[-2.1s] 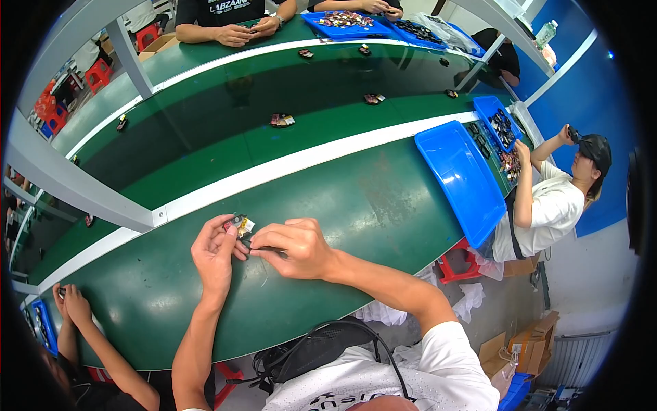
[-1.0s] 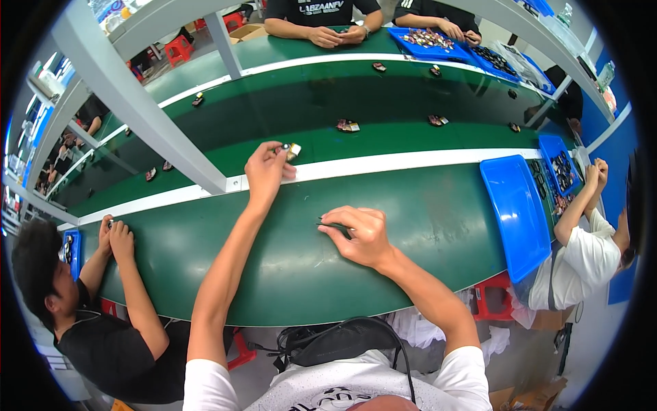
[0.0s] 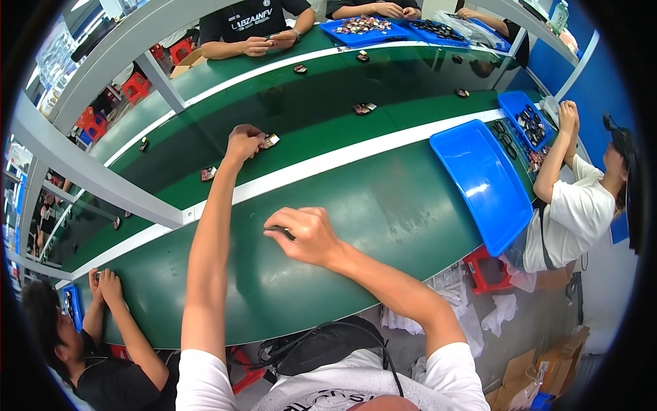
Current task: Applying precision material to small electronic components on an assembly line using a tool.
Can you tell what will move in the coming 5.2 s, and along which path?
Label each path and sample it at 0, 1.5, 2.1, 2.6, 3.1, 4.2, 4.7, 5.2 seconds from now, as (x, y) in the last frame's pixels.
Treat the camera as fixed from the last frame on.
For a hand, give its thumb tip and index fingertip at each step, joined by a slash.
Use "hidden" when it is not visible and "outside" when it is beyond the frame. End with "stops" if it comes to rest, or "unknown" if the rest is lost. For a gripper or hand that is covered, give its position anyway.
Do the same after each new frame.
black tweezers: (280, 231) (294, 213) (295, 219) (295, 213) (298, 212) (296, 219) (294, 219) (290, 226)
small black electronic module with yellow tape: (268, 141) (239, 226) stops
left hand: (262, 136)/(262, 138) (258, 222)/(260, 215) stops
right hand: (272, 231)/(274, 227) (280, 223)/(284, 215) (280, 226)/(283, 218) (279, 224)/(282, 215) (282, 225)/(284, 217) (280, 228)/(283, 221) (279, 228)/(281, 221) (275, 235)/(277, 228)

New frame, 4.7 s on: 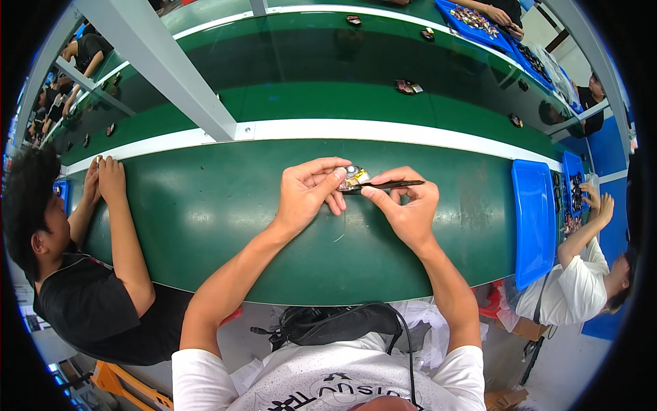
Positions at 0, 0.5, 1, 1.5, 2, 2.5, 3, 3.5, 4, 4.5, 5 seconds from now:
black tweezers: (390, 185) (385, 191) (386, 197) (368, 204) (375, 198) (380, 197) (380, 197) (384, 196) (391, 198) (388, 193) (394, 185)
small black electronic module with yellow tape: (354, 179) (352, 179) (346, 183) (356, 180) (355, 178) (362, 177) (365, 177) (367, 179) (360, 172) (354, 159) (356, 155)
left hand: (341, 173)/(349, 164) (342, 174)/(350, 164) (352, 177)/(356, 166) (341, 178)/(344, 169) (337, 174)/(339, 166) (342, 173)/(345, 166) (343, 175)/(348, 166) (346, 177)/(350, 168) (340, 166)/(341, 157) (336, 157)/(334, 147) (341, 155)/(340, 143)
right hand: (368, 188)/(375, 180) (361, 194)/(369, 187) (366, 194)/(370, 193) (353, 199)/(355, 196) (358, 205)/(369, 199) (361, 203)/(373, 197) (365, 206)/(375, 196) (368, 201)/(377, 194) (372, 204)/(383, 197) (376, 197)/(383, 195) (382, 187)/(389, 183)

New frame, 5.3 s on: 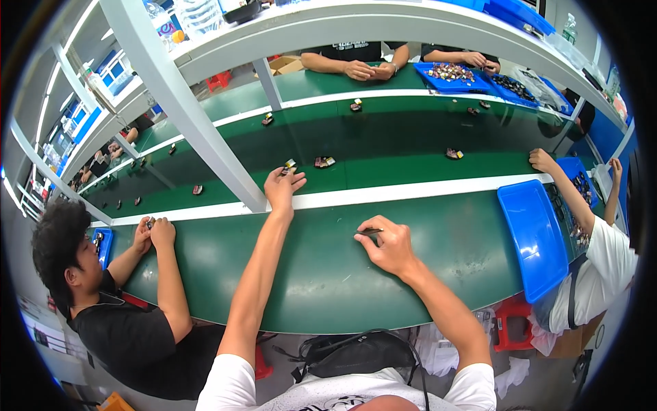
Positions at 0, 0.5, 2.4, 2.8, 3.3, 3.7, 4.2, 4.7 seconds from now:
black tweezers: (370, 233) (372, 228) (354, 225) (353, 226) (354, 226) (356, 227) (354, 227) (362, 231)
small black electronic module with yellow tape: (288, 166) hidden (227, 173) stops
small black electronic module with yellow tape: (324, 161) (324, 161) (317, 195) (317, 195) (318, 197) (320, 197) (320, 197) (326, 200)
left hand: (290, 170)/(286, 166) (293, 159)/(283, 147) (303, 192)/(303, 190) (301, 192)/(302, 189) (303, 193)/(306, 189) (305, 193)/(308, 190) (306, 193)/(309, 190) (316, 197)/(315, 191)

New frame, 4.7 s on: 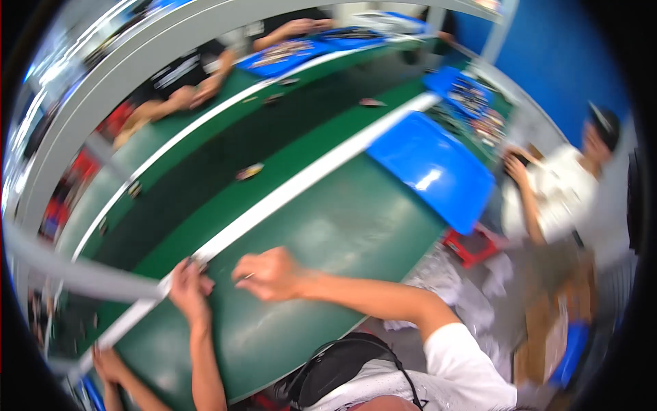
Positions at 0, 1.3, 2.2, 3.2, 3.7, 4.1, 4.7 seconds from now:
black tweezers: (245, 277) (273, 260) (271, 265) (267, 257) (269, 246) (274, 248) (273, 249)
small black electronic module with yellow tape: (198, 266) (187, 271) (190, 272) (194, 266) (218, 266) (233, 272) (231, 271)
left hand: (193, 263)/(191, 255) (207, 253)/(209, 248) (208, 252)/(210, 247) (207, 256)/(205, 251) (226, 258)/(231, 255) (242, 265)/(242, 257) (245, 266)/(243, 257)
right hand: (245, 283)/(245, 278) (264, 267)/(264, 267) (261, 271)/(259, 271) (256, 264)/(255, 260) (259, 258)/(260, 252) stops

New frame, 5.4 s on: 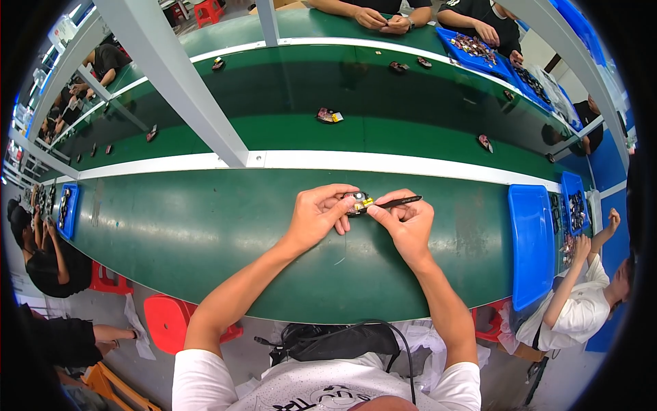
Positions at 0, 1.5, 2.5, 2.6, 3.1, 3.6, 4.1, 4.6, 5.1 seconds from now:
black tweezers: (395, 202) (383, 215) (390, 202) (398, 192) (387, 192) (395, 191) (408, 189) (396, 207) (396, 208)
small black electronic module with yellow tape: (359, 203) (343, 205) (367, 192) (361, 152) (331, 130) stops
small black electronic module with yellow tape: (330, 116) (330, 116) (330, 116) (330, 116) (277, 115) (290, 125) (328, 229) (363, 206) (368, 206)
left hand: (350, 200)/(357, 192) (347, 199)/(355, 192) (356, 171)/(358, 166) (356, 136)/(355, 133) (275, 105)/(265, 98) (297, 106)/(290, 107) (355, 185)/(353, 187) (354, 196)/(356, 194) (357, 200)/(357, 194)
right hand: (372, 208)/(377, 203) (365, 216)/(371, 210) (376, 198)/(382, 195) (383, 190)/(390, 185) (372, 191)/(378, 186) (382, 188)/(387, 183) (396, 192)/(404, 185) (376, 212)/(384, 207) (375, 212)/(382, 206)

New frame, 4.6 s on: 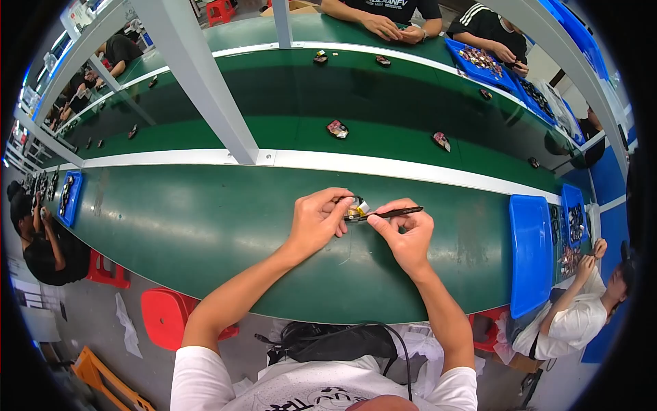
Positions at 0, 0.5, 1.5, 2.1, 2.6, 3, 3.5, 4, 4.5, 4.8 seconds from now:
black tweezers: (392, 214) (391, 214) (400, 212) (410, 217) (413, 221) (412, 220) (404, 226) (406, 234) (392, 239) (411, 215)
small black electronic module with yellow tape: (356, 210) (361, 210) (381, 207) (395, 210) (411, 209) (413, 210) (407, 210) (404, 210) (410, 213) (386, 153)
left hand: (351, 201)/(353, 199) (353, 205)/(354, 199) (359, 209)/(362, 200) (366, 208)/(374, 202) (371, 209)/(380, 199) (372, 209)/(379, 199) (369, 208)/(376, 200) (372, 213)/(378, 200) (370, 210)/(374, 201) (347, 142)/(348, 139)
right hand: (372, 218)/(380, 213) (371, 218)/(378, 212) (379, 216)/(384, 209) (387, 219)/(393, 215) (390, 221)/(397, 217) (391, 220)/(398, 214) (385, 225)/(392, 220) (387, 227)/(390, 227) (382, 230)/(381, 230) (398, 210)/(406, 208)

